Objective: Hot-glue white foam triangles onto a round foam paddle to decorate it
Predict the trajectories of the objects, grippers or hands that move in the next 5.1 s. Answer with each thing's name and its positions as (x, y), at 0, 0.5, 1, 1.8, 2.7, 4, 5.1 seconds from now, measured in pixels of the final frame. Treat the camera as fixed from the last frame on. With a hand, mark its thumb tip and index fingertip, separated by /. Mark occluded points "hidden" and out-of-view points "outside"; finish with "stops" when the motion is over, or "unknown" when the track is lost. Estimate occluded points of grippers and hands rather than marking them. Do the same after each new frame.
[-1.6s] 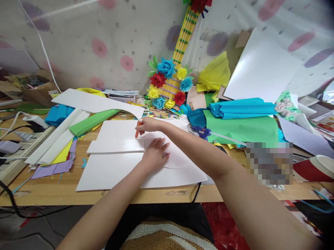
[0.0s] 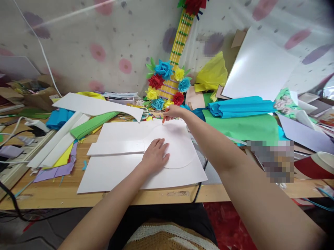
orange marker: (165, 117) (176, 116) (184, 122) (184, 121) (114, 137) (170, 129) (168, 135)
left hand: (168, 154)/(168, 145) (168, 154)/(168, 144) (168, 154)/(168, 144) (168, 154)/(167, 144) (167, 153)/(167, 143) (162, 150)/(166, 142) (146, 147)/(154, 139)
right hand: (164, 116)/(166, 120) (175, 118)/(175, 122) (184, 122)/(185, 124) (183, 121)/(183, 122) (109, 137)/(112, 137) (169, 125)/(169, 127) (163, 135)/(163, 136)

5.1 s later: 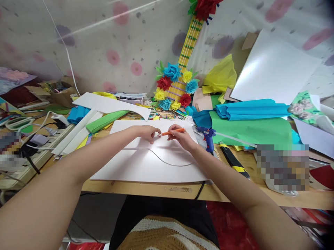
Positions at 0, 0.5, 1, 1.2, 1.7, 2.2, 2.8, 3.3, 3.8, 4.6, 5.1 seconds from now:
orange marker: (173, 132) (118, 153) (111, 154) (111, 153) (138, 152) (157, 150) (160, 155) (176, 142) (180, 143) (173, 156) (167, 163)
left hand: (151, 144)/(159, 137) (152, 144)/(160, 138) (153, 144)/(160, 136) (152, 144)/(160, 137) (151, 143)/(160, 138) (152, 145)/(160, 138) (152, 144)/(160, 138) (155, 145)/(160, 139) (165, 152)/(162, 137) (165, 150)/(167, 140) (164, 152)/(167, 141)
right hand: (169, 132)/(169, 133) (118, 154)/(110, 150) (112, 155)/(108, 156) (112, 155)/(108, 155) (136, 154)/(132, 151) (155, 153)/(153, 151) (159, 158)/(158, 157) (177, 139)/(175, 141) (180, 141)/(180, 144) (172, 157)/(169, 156) (165, 163)/(163, 161)

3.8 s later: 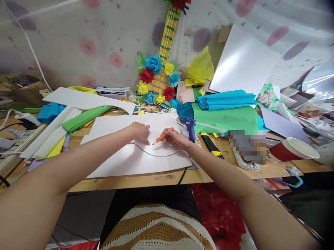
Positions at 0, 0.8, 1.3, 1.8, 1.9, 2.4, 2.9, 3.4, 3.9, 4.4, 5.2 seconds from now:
orange marker: (164, 135) (157, 147) (151, 155) (167, 156) (171, 155) (187, 144) (191, 133) (189, 124) (170, 116) (157, 115) (160, 104)
round white foam paddle: (152, 137) (152, 137) (152, 137) (152, 137) (152, 137) (152, 137) (152, 137) (152, 137) (152, 137) (152, 137) (138, 123)
left hand: (150, 145)/(148, 131) (150, 143)/(153, 134) (150, 145)/(153, 135) (151, 145)/(153, 134) (151, 146)/(154, 134) (151, 146)/(153, 135) (151, 146)/(153, 134) (150, 146)/(152, 134) (150, 146)/(153, 134) (141, 141)/(143, 127) (110, 101)/(122, 94)
right hand: (164, 133)/(164, 136) (155, 149)/(153, 148) (149, 155)/(148, 154) (164, 159)/(162, 158) (168, 158)/(166, 157) (184, 146)/(183, 149) (189, 134)/(189, 139) (184, 124)/(184, 127) (169, 119)/(165, 116) (154, 123)/(154, 120) (154, 105)/(155, 103)

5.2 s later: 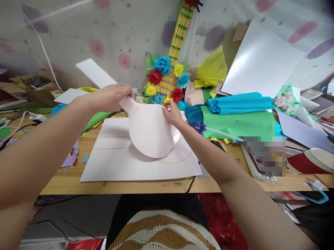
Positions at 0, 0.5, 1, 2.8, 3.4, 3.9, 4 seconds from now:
orange marker: (169, 107) (171, 99) (163, 112) (220, 62) (202, 90) (186, 114) (179, 124)
round white foam paddle: (146, 126) (139, 101) (90, 94) (87, 105) (129, 129) stops
large white foam sheet: (142, 152) (142, 152) (143, 147) (156, 39) (152, 28) (147, 15) (152, 13)
left hand: (119, 105)/(131, 97) (125, 99)/(122, 98) (75, 98)/(71, 93) (66, 110)/(54, 107) (130, 110)/(122, 103) (134, 77)/(126, 79) (136, 73)/(128, 75)
right hand: (162, 108)/(164, 105) (164, 95)/(166, 97) (160, 119)/(159, 115) (198, 58)/(203, 57) unknown

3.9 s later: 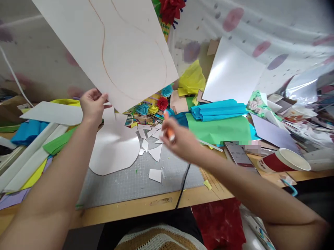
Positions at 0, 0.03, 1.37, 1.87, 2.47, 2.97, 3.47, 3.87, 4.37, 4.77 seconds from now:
orange marker: (169, 127) (164, 137) hidden (161, 143) (154, 139) (152, 122) (142, 117) (138, 122) (139, 134) (137, 136)
round white foam paddle: (114, 146) (114, 146) (114, 146) (114, 146) (113, 146) (110, 138) (127, 145) (130, 150) stops
large white foam sheet: (115, 38) (120, 37) (233, 62) (224, 68) stops
clear marker cap: hidden hidden hidden hidden hidden hidden hidden (127, 129) (128, 134) (131, 136)
left hand: (113, 91)/(106, 94) (115, 87)/(108, 90) (199, 94)/(198, 90) (177, 98)/(175, 93) (110, 132)/(98, 128) (93, 134)/(89, 131) (118, 157)/(113, 159) (127, 130)/(126, 130) (127, 130)/(125, 134) (132, 132)/(129, 135)

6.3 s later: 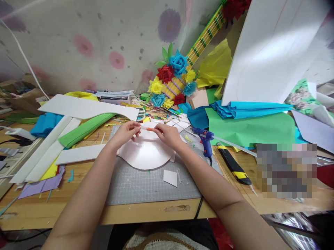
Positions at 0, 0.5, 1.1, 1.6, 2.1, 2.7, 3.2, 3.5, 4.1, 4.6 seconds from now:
orange marker: (149, 129) (121, 100) (119, 99) (118, 103) stops
round white foam paddle: (144, 149) (144, 149) (144, 149) (147, 148) (143, 146) (145, 149) (159, 150) (159, 154) stops
blue hot glue gun: (206, 140) (206, 140) (206, 140) (206, 140) (207, 134) (178, 126) (177, 131) (171, 136) (168, 140) (171, 136)
small white foam piece: (170, 178) (170, 178) (170, 178) (170, 178) (172, 178) (155, 159) (141, 145) (133, 136) (141, 140) (142, 142)
clear marker cap: (143, 128) (111, 102) hidden hidden hidden hidden hidden hidden hidden hidden
left hand: (144, 128)/(141, 128) (110, 101)/(110, 102) (111, 103)/(110, 106) (138, 136)/(135, 137) (173, 181)/(170, 164) (132, 145)/(129, 139) (143, 141)/(139, 138) (136, 136)/(133, 134) (140, 135)/(144, 136) (142, 136)/(146, 139)
right hand: (153, 130)/(154, 132) (158, 125)/(159, 120) (164, 135)/(163, 138) (205, 146)/(217, 158) (198, 133)/(200, 137) (169, 132)/(170, 136) (169, 135)/(173, 141) (164, 142)/(171, 147) (161, 145)/(167, 149) (163, 142)/(170, 147)

